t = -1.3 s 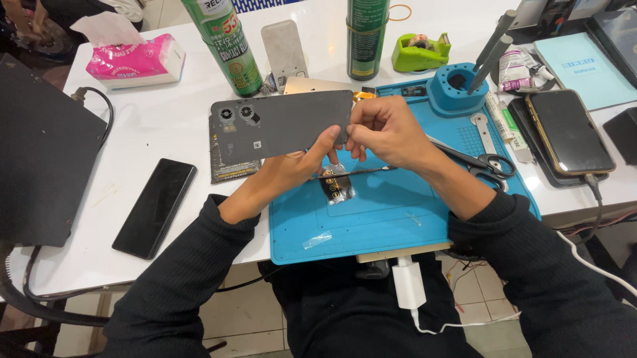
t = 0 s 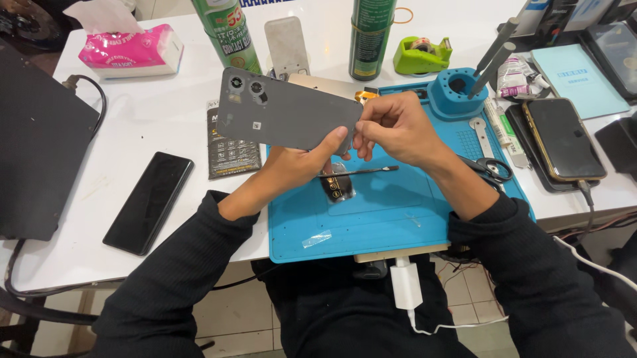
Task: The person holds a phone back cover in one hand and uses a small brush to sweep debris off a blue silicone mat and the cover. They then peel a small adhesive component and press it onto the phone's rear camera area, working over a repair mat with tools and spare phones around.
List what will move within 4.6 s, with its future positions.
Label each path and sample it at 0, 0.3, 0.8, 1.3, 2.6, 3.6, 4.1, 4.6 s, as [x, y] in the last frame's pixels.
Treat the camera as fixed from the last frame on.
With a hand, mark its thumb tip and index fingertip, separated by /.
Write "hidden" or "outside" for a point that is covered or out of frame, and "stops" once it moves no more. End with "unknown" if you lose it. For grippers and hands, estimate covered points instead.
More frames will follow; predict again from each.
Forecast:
dark gray phone back cover: [288, 113] [288, 113] [293, 110] [296, 106] [299, 105] stops
left hand: [342, 129]/[348, 134] [343, 130]/[350, 129] [345, 133]/[355, 128] [346, 133]/[353, 130] [342, 148]/[344, 144] stops
right hand: [360, 127]/[361, 135] [363, 126]/[361, 132] [366, 124]/[369, 130] [372, 125]/[368, 129] [368, 126]/[368, 134] [377, 127]/[366, 131] stops

